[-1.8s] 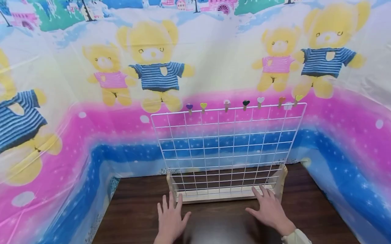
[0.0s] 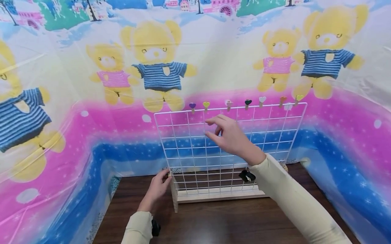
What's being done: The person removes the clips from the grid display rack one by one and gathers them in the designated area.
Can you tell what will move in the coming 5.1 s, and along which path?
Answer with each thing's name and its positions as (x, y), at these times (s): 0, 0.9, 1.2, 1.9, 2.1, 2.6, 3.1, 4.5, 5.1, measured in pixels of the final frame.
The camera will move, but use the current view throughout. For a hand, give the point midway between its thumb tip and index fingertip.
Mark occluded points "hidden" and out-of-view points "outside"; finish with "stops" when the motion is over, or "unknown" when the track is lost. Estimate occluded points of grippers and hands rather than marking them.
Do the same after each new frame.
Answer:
purple heart clip: (192, 107) (192, 107) (192, 106) (192, 107) (192, 106) (192, 118) (196, 136) (206, 193) (206, 209)
right hand: (200, 129) (186, 108) (185, 107) (186, 107) (186, 106) (187, 118) (191, 135) (200, 188) (202, 205)

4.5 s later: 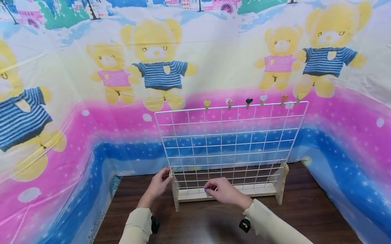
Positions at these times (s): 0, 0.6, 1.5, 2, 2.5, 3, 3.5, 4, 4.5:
purple heart clip: (206, 192) (207, 208) (204, 218) stops
right hand: (201, 187) (203, 204) (199, 212) (199, 215) (197, 213) (196, 212) (196, 212) (201, 206) (202, 191)

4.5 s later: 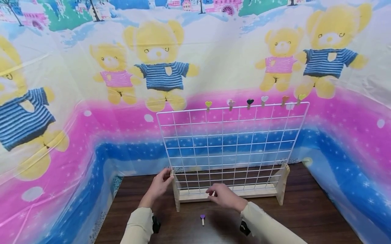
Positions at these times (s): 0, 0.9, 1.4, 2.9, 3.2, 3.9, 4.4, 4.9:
yellow heart clip: (208, 105) (208, 105) (208, 105) (209, 105) (209, 106) (209, 107) (207, 108) (210, 126)
right hand: (203, 191) (204, 162) (205, 139) (200, 105) (201, 106) (202, 107) (200, 108) (203, 125)

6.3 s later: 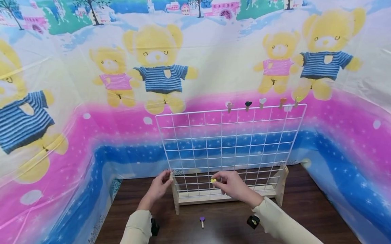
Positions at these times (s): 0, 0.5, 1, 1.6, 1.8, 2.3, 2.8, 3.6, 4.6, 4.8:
yellow heart clip: (213, 182) (212, 201) (212, 211) (211, 218) stops
right hand: (207, 179) (206, 197) (206, 207) (206, 213) (206, 215) (206, 217) (206, 215) (205, 214) (213, 194) (213, 189)

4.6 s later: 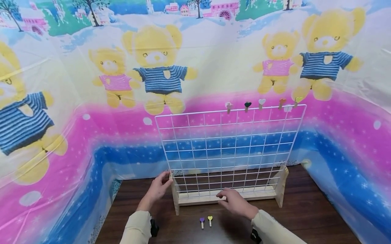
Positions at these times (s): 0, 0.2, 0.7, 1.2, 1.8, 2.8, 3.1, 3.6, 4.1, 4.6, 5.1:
pink heart clip: (229, 107) (229, 107) (229, 107) (229, 107) (229, 107) (229, 107) (228, 107) (228, 107) (228, 108) (229, 116) (228, 139)
right hand: (213, 195) (213, 189) (215, 174) (218, 153) (221, 126) (220, 107) (220, 106) (221, 107) (220, 107) (222, 114) (220, 137)

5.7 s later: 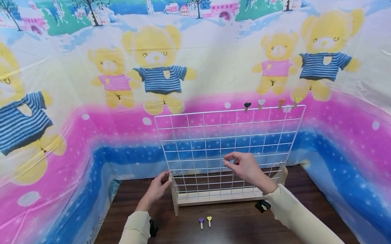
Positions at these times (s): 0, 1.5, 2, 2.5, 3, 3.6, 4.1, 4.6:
pink heart clip: (225, 163) (219, 207) (218, 215) stops
right hand: (218, 160) (212, 201) (212, 208) (212, 211) (212, 212) (211, 211) (211, 210) (217, 203)

